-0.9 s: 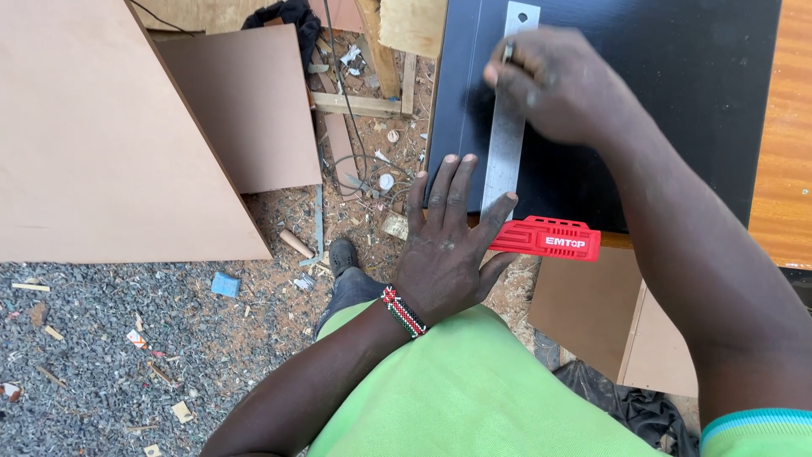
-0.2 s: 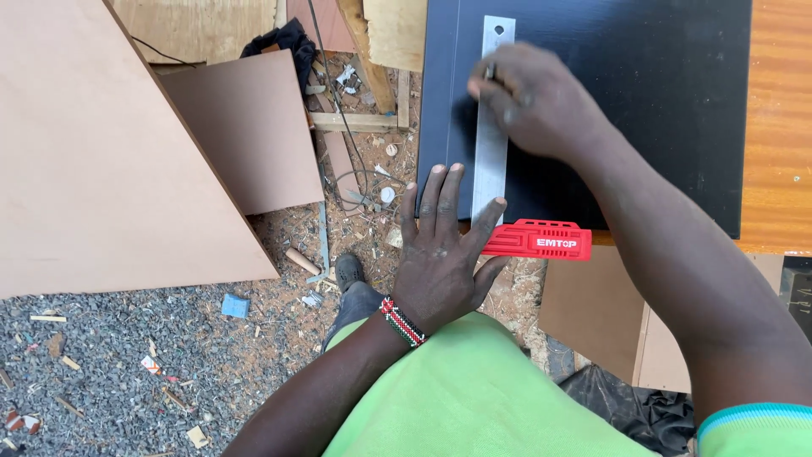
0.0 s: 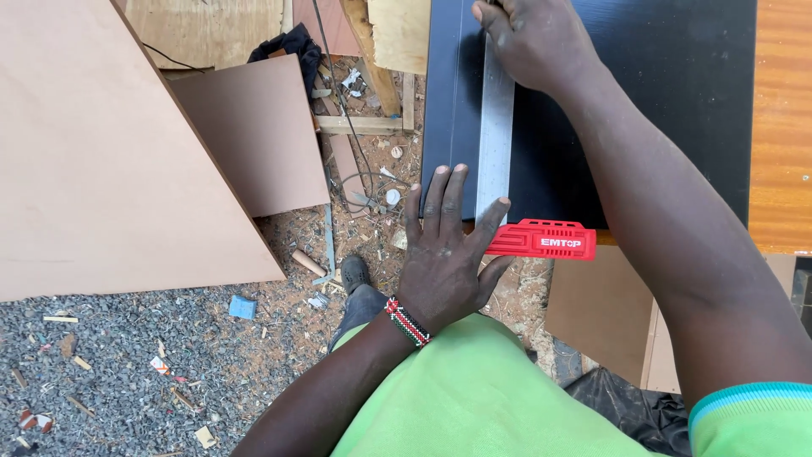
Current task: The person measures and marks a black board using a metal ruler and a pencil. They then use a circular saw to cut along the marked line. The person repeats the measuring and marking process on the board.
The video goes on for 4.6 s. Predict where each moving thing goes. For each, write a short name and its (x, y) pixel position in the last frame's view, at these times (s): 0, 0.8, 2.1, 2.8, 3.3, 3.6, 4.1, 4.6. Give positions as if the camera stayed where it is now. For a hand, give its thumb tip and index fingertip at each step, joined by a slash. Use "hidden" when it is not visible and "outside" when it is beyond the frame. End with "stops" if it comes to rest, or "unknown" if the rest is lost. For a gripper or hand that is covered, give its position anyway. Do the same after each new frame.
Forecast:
black board: (590, 102) (590, 102) (590, 102) (568, 108) (599, 101) (609, 99) (544, 61) (452, 6)
metal try square with red handle: (494, 185) (499, 156) outside (796, 147) (789, 132) (789, 132) hidden hidden
black and white pencil: (496, 92) (517, 172) hidden outside outside outside (580, 24) outside
left hand: (515, 255)/(504, 199) (519, 257)/(507, 196) (464, 225)/(438, 172) (428, 189)/(432, 162) (470, 153)/(460, 139) (466, 152)/(447, 129) (449, 143)/(434, 152) (271, 38)/(299, 48)
right hand: (481, 10)/(491, 26) (494, 187)/(492, 201) outside outside outside (778, 206)/(794, 161) (550, 60)/(548, 22) outside

